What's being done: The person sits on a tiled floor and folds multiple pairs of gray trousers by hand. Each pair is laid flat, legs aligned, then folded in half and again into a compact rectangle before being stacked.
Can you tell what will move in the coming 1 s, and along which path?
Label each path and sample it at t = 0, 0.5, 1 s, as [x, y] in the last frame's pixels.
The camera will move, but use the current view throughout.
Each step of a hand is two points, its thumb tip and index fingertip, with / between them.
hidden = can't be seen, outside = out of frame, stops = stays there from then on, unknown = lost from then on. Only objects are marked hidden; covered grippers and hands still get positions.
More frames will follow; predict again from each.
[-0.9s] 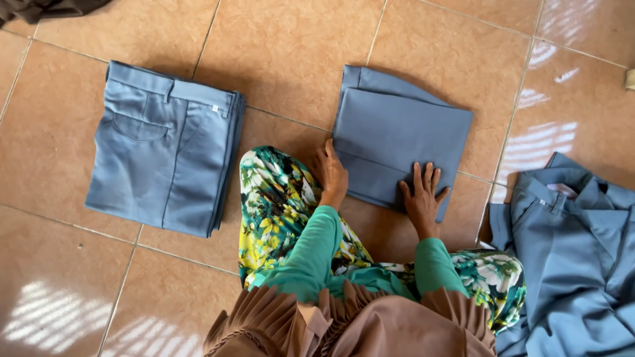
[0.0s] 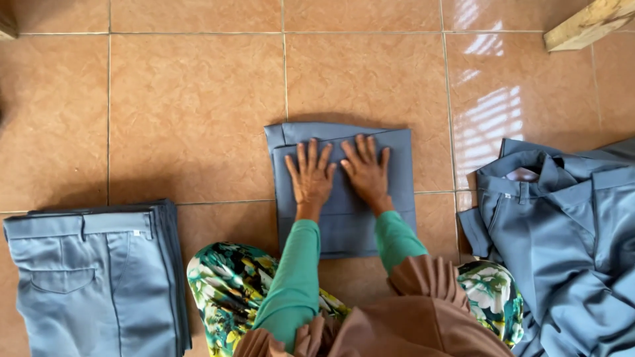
left hand: [330, 166]/[328, 145] [308, 173]/[292, 154] [294, 212]/[273, 195]
right hand: [342, 162]/[347, 142] [358, 181]/[369, 161] [384, 231]/[400, 206]

